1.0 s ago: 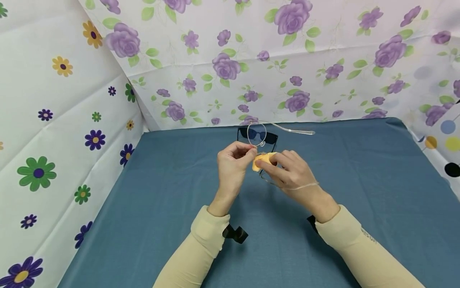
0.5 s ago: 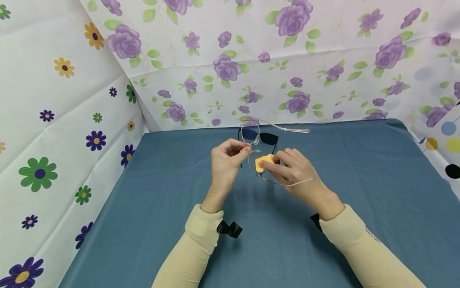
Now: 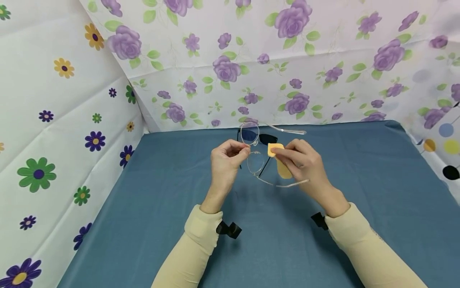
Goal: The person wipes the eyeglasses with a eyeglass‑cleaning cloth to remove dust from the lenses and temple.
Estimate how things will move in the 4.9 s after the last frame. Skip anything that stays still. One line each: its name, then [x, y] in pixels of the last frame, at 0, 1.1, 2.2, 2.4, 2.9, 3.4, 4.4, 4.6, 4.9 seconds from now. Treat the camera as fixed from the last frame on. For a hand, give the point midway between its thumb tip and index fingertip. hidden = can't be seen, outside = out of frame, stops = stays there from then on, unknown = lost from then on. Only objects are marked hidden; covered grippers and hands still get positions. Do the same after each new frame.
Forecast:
clear wire-frame eyeglasses: [253, 149] [226, 137] [205, 144] [202, 146] [201, 155] [204, 157] [196, 158] stops
yellow cleaning cloth: [280, 158] [292, 150] [299, 147] [299, 147] [299, 147] [300, 145] [298, 142] stops
left hand: [246, 148] [220, 136] [198, 141] [196, 143] [197, 154] [201, 156] [230, 135] [232, 132] [235, 132]
right hand: [271, 153] [295, 134] [302, 133] [302, 133] [299, 134] [299, 130] [296, 126] stops

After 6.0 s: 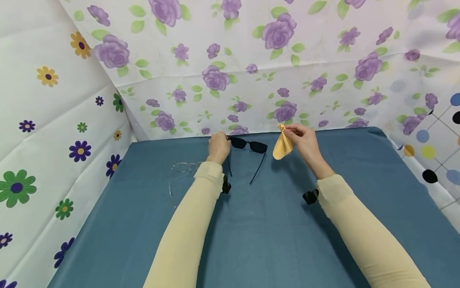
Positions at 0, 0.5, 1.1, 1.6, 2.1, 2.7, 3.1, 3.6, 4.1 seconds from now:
black sunglasses: [248, 145] [248, 147] [249, 147] [252, 149] [255, 151] [258, 158] [256, 162] [253, 167] [257, 167]
yellow cleaning cloth: [282, 144] [278, 143] [277, 140] [273, 140] [270, 140] [264, 141] [263, 142] [262, 141] [253, 141]
left hand: [228, 142] [228, 141] [229, 142] [232, 140] [236, 142] [241, 145] [242, 145] [243, 142] [243, 141]
right hand: [279, 129] [274, 128] [272, 124] [268, 124] [266, 126] [260, 129] [259, 130] [254, 137] [253, 147]

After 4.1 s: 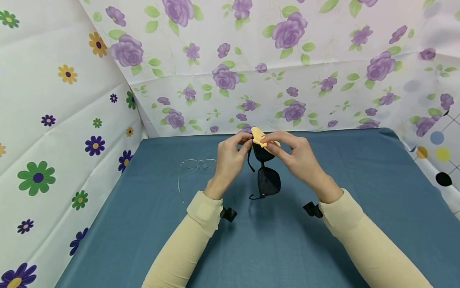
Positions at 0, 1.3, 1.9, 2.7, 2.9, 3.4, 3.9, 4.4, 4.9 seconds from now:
black sunglasses: [265, 165] [258, 167] [255, 167] [257, 167] [256, 166] [255, 161] [259, 171] [260, 170] [254, 167]
yellow cleaning cloth: [261, 138] [257, 151] [278, 134] [257, 143] [258, 147] [271, 157] [279, 139] [260, 144] [260, 151]
left hand: [251, 139] [240, 138] [242, 139] [242, 140] [241, 139] [237, 139] [246, 143] [245, 143] [240, 141]
right hand: [261, 145] [263, 162] [279, 126] [260, 156] [262, 161] [271, 159] [280, 134] [263, 153] [264, 165]

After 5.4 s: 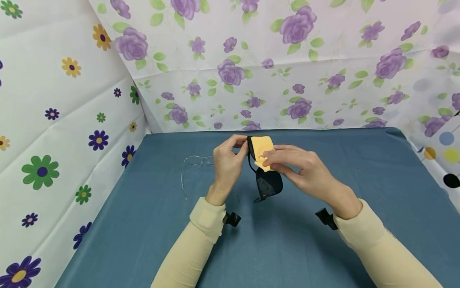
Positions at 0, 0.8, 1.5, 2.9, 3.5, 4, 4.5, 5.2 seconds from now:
black sunglasses: [262, 170] [273, 172] [267, 163] [255, 158] [253, 154] [259, 156] [260, 155] [254, 154]
yellow cleaning cloth: [263, 151] [260, 146] [285, 156] [267, 170] [272, 174] [287, 161] [268, 158] [271, 162]
left hand: [247, 140] [254, 145] [246, 139] [237, 135] [232, 133] [237, 135] [237, 135] [232, 134]
right hand: [267, 168] [263, 155] [287, 145] [262, 192] [267, 195] [288, 152] [266, 170] [271, 170]

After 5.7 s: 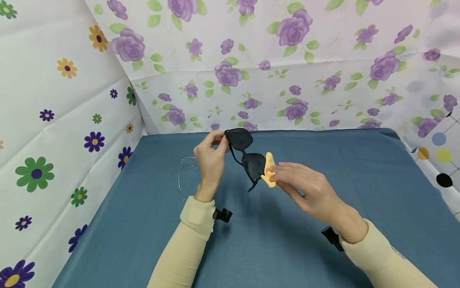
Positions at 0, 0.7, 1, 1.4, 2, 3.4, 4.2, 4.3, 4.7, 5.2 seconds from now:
black sunglasses: [245, 153] [249, 154] [248, 153] [247, 153] [247, 148] [262, 136] [271, 133] [273, 134] [263, 150] [259, 157]
yellow cleaning cloth: [270, 170] [262, 173] [263, 176] [264, 183] [287, 179] [279, 153] [291, 151] [293, 150] [292, 150] [285, 154]
left hand: [226, 135] [227, 136] [227, 136] [225, 135] [224, 134] [235, 139] [244, 144] [243, 144] [249, 143] [256, 158]
right hand: [269, 182] [259, 189] [257, 193] [260, 192] [291, 168] [292, 148] [294, 141] [295, 140] [287, 142] [279, 149]

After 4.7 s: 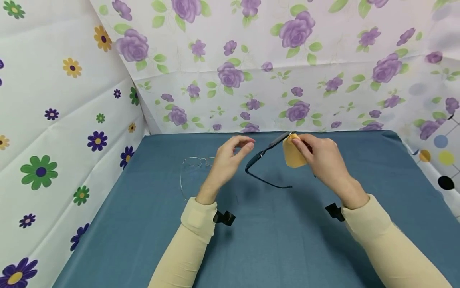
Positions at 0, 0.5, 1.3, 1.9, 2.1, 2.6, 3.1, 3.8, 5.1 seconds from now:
black sunglasses: [264, 151] [261, 158] [262, 159] [264, 158] [264, 159] [260, 154] [251, 150] [247, 150] [257, 156]
yellow cleaning cloth: [294, 151] [287, 155] [282, 150] [278, 140] [278, 139] [279, 136] [292, 138] [300, 139] [274, 139]
left hand: [251, 144] [258, 158] [259, 161] [261, 160] [262, 162] [258, 158] [249, 153] [245, 151] [255, 159]
right hand: [289, 143] [281, 150] [276, 145] [277, 142] [275, 142] [277, 138] [288, 134] [300, 134] [272, 136]

